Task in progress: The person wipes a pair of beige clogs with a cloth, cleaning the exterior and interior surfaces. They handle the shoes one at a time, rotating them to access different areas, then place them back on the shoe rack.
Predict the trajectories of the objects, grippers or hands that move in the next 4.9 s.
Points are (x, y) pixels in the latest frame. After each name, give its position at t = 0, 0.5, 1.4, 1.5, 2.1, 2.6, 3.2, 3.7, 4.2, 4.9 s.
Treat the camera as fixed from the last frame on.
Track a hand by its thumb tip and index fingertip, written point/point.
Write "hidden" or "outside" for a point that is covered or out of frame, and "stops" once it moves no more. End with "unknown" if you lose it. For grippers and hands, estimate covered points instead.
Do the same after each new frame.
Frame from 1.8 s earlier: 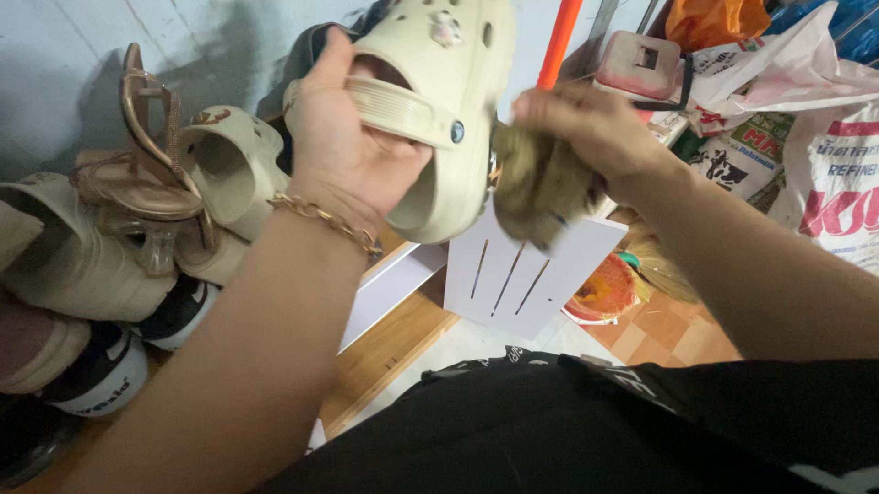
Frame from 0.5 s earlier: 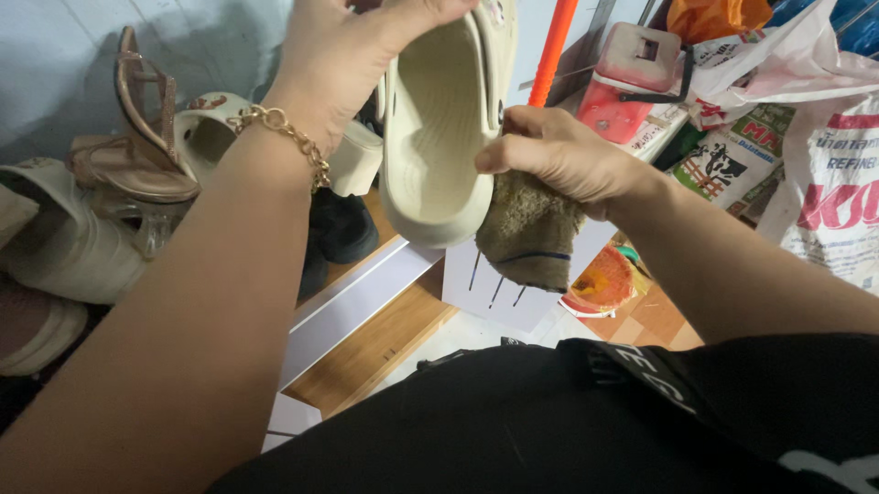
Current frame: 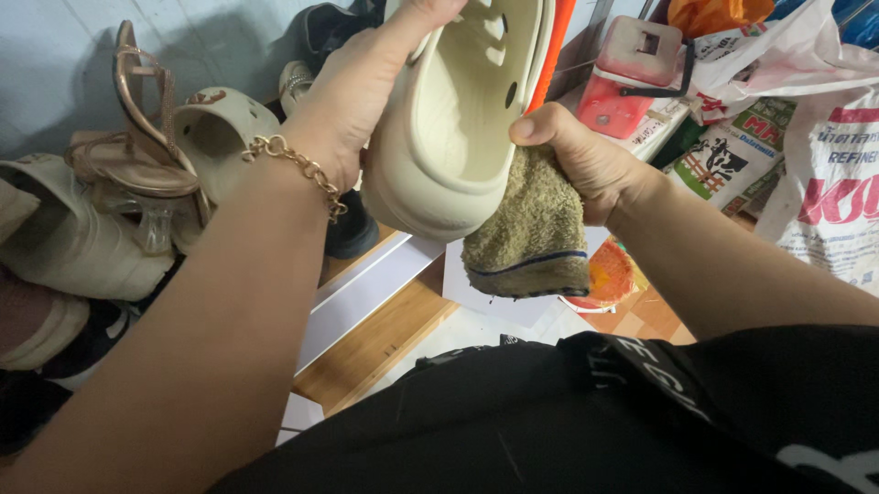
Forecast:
beige clog with yellow charm: (453, 110) (417, 91) (367, 69) (384, 52) (363, 48) (463, 61) (427, 64) (424, 49) (340, 55) (438, 78)
olive-brown cloth: (529, 226) (548, 164) (469, 80) (458, 130) (481, 173) (518, 161) (547, 43) (493, 142) (454, 45) (532, 139)
left hand: outside/(471, 34) (385, 66)/(411, 85) (359, 33)/(413, 5) (361, 53)/(408, 29) (339, 53)/(396, 31) outside/(456, 40) (329, 73)/(448, 73) (340, 36)/(420, 25) (332, 0)/(381, 10) (413, 183)/(395, 151)
right hand: (517, 132)/(471, 136) (513, 85)/(497, 67) (472, 123)/(463, 70) (468, 157)/(460, 103) (496, 129)/(471, 100) (542, 44)/(472, 66) outside (488, 82)/(474, 77) (443, 52)/outside (517, 39)/(493, 77)

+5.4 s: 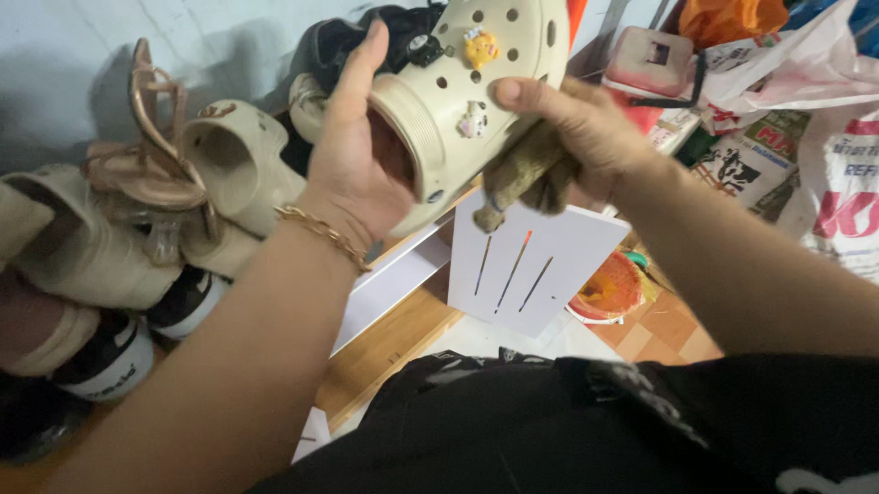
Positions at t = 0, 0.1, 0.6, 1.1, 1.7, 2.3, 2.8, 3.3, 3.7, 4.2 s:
beige clog with yellow charm: (460, 110) (470, 103) (431, 88) (372, 125) (322, 117) (373, 150) (367, 147) (411, 110) (399, 123) (397, 120)
olive-brown cloth: (529, 172) (528, 176) (583, 122) (466, 40) (428, 42) (478, 116) (482, 64) (550, 66) (433, 101) (436, 113)
left hand: (374, 36)/(456, 57) (423, 32)/(468, 45) (441, 91)/(458, 87) (457, 91)/(467, 98) (437, 107)/(421, 117) (475, 186)/(462, 185) (452, 126)/(459, 125) outside (302, 16)/outside (316, 49)/(368, 20)
right hand: (517, 91)/(505, 98) (516, 92)/(493, 109) (568, 60)/(563, 64) (461, 64)/(453, 34) (424, 12)/outside (457, 96)/(457, 73) (479, 49)/(483, 33) (500, 44)/(497, 47) (429, 118)/(442, 82) (431, 154)/(430, 105)

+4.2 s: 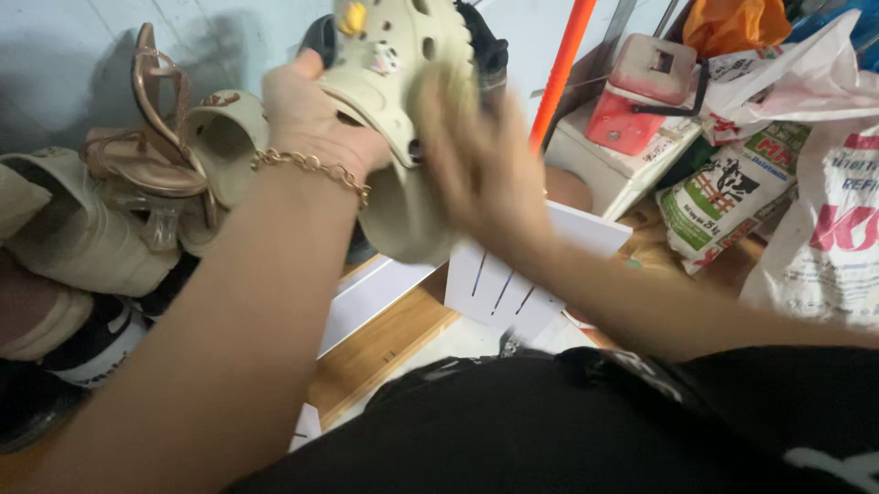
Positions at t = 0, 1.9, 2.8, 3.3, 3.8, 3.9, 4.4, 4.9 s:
beige clog with yellow charm: (402, 117) (368, 81) (350, 61) (424, 84) (478, 99) (488, 68) (571, 89) (639, 95)
olive-brown cloth: (442, 110) (465, 101) (495, 241) (484, 229) (516, 221) (529, 215) (633, 217) (793, 82)
left hand: (323, 44)/(374, 16) outside (192, 8)/outside unknown
right hand: (437, 151)/(437, 101) (455, 116)/(449, 72) (459, 232)/(454, 205) (475, 195)/(441, 159) (500, 173)/(466, 133) (523, 159)/(480, 156) (672, 142)/(587, 145) outside/(750, 43)

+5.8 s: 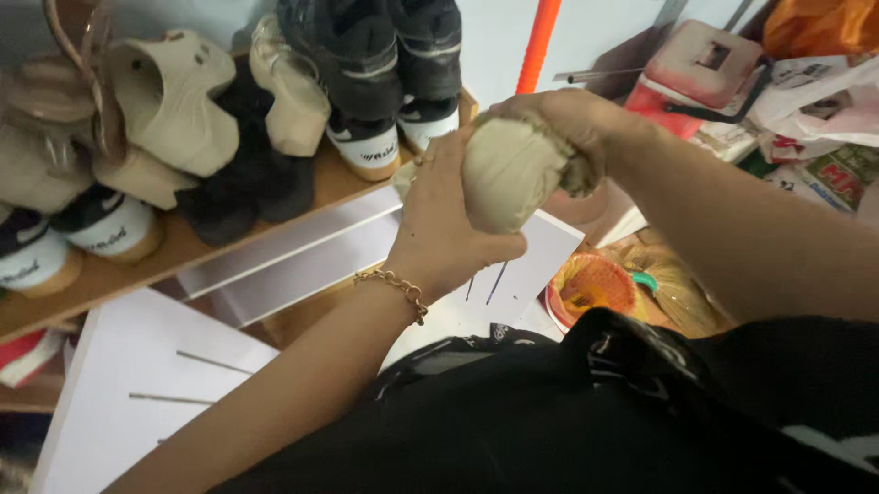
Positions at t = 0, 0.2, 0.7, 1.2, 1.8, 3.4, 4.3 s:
beige clog with yellow charm: (501, 172) (513, 169) (438, 232) (281, 327) (258, 319) hidden (258, 243)
beige clog with green charm: outside outside outside outside outside outside (159, 86)
olive-brown cloth: (570, 154) (569, 202) (528, 230) (429, 328) (361, 343) (295, 240) hidden
left hand: (519, 241)/(474, 130) (527, 242)/(482, 118) (458, 300)/(400, 189) (347, 377)/(340, 294) (303, 400)/(290, 341) outside (154, 75)/(222, 59)
right hand: (484, 124)/(482, 136) (482, 129)/(475, 150) (471, 178)/(466, 201) (355, 281)/(389, 326) (323, 312)/(332, 347) (247, 203)/(261, 238) unknown

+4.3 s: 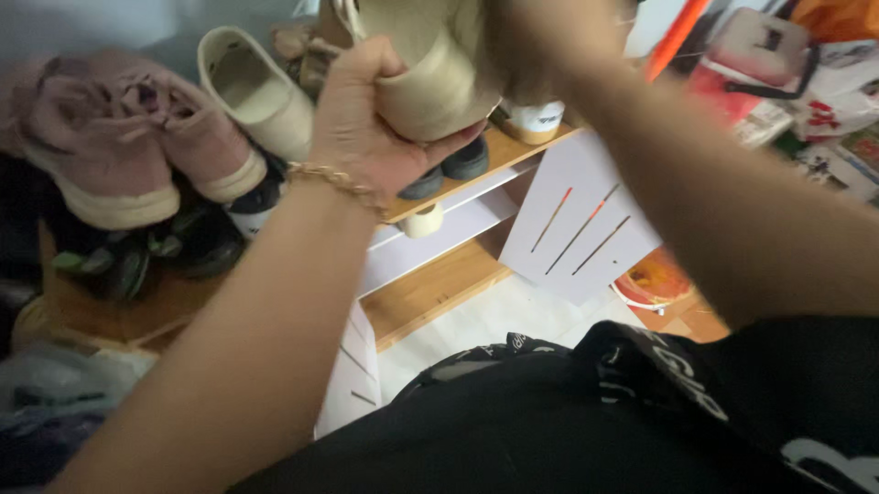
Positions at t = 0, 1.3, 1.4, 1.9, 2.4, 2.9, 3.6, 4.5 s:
beige clog with green charm: (426, 62) (678, 133) (706, 164) (875, 212) outside outside outside (866, 181)
olive-brown cloth: hidden (757, 160) (789, 202) outside outside outside outside outside
left hand: (396, 56)/(422, 45) (701, 126)/(747, 145) (740, 148)/(793, 175) outside outside outside outside (823, 193)/(850, 148)

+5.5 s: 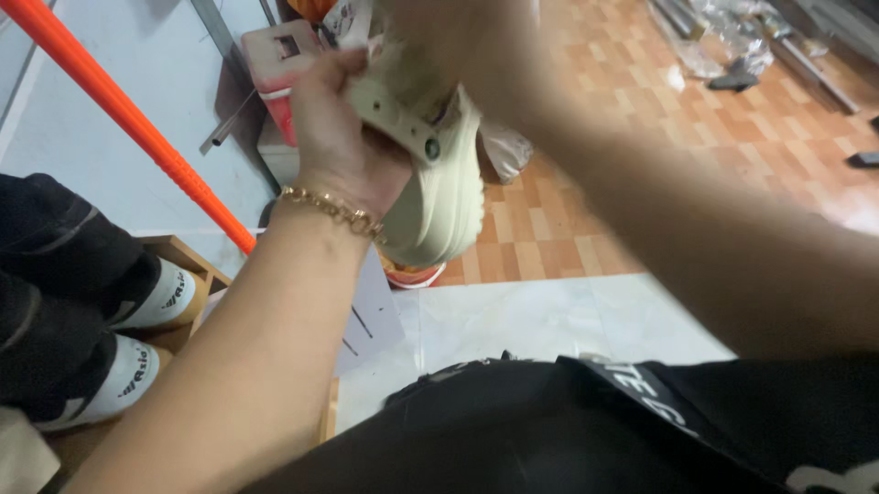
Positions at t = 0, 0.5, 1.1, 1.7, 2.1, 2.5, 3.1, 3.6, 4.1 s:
beige clog with green charm: (426, 151) (403, 141) (384, 142) (364, 131) (406, 135) (409, 128) (408, 91) (363, 116) (394, 102)
olive-brown cloth: (442, 103) (380, 57) (468, 108) (495, 137) (458, 126) (441, 127) (519, 110) (509, 101) (529, 173)
left hand: (346, 55)/(396, 33) (310, 25)/(365, 6) (311, 56)/(346, 38) (246, 36)/(295, 12) (313, 33)/(369, 11) (324, 39)/(366, 21) (382, 30)/(407, 36) (425, 102)/(422, 85) (444, 134)/(438, 140)

